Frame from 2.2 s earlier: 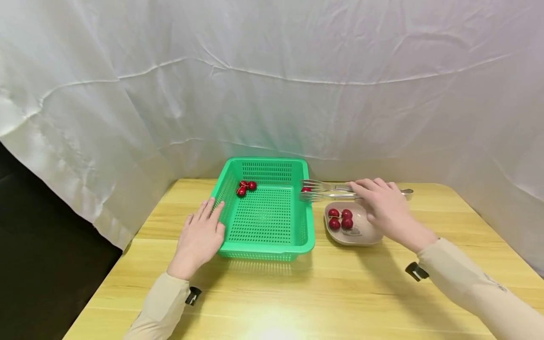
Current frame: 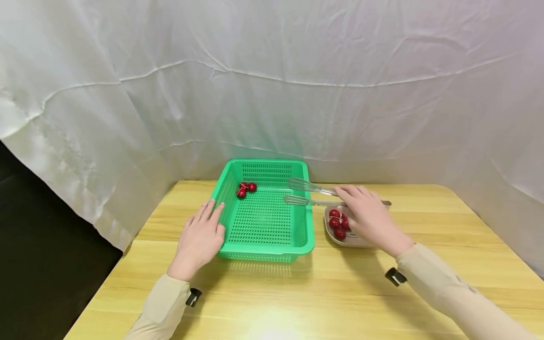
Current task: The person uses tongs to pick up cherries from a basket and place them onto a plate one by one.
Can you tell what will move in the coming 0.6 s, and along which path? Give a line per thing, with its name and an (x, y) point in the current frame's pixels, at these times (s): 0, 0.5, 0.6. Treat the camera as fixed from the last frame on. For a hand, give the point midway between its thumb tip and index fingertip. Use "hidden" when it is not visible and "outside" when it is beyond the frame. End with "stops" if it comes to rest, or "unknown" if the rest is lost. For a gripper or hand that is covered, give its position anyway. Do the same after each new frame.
metal tongs: (334, 196) (301, 187) (297, 186)
right hand: (337, 197) (302, 185) (299, 184)

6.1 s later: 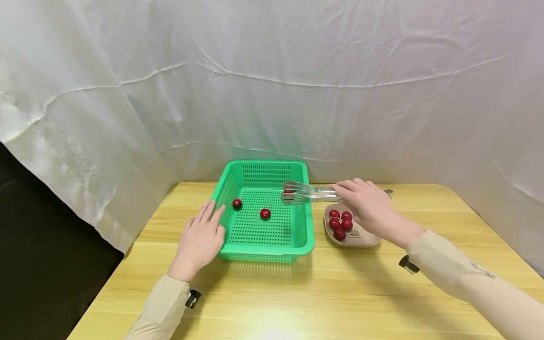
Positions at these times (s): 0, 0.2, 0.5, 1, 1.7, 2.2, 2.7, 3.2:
metal tongs: (332, 195) (348, 191) (373, 199) (392, 225) (384, 217) (345, 200) (305, 196) (291, 197)
red cherry: (288, 194) (303, 189) (329, 193) (347, 217) (347, 216) (347, 216) hidden hidden
right hand: (339, 194) (354, 191) (378, 199) (397, 224) (387, 217) (348, 199) (309, 195) (295, 195)

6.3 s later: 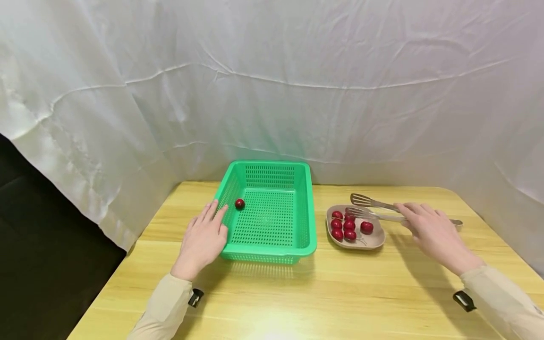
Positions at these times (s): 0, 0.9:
metal tongs: (400, 213) (299, 192)
right hand: (399, 214) (301, 192)

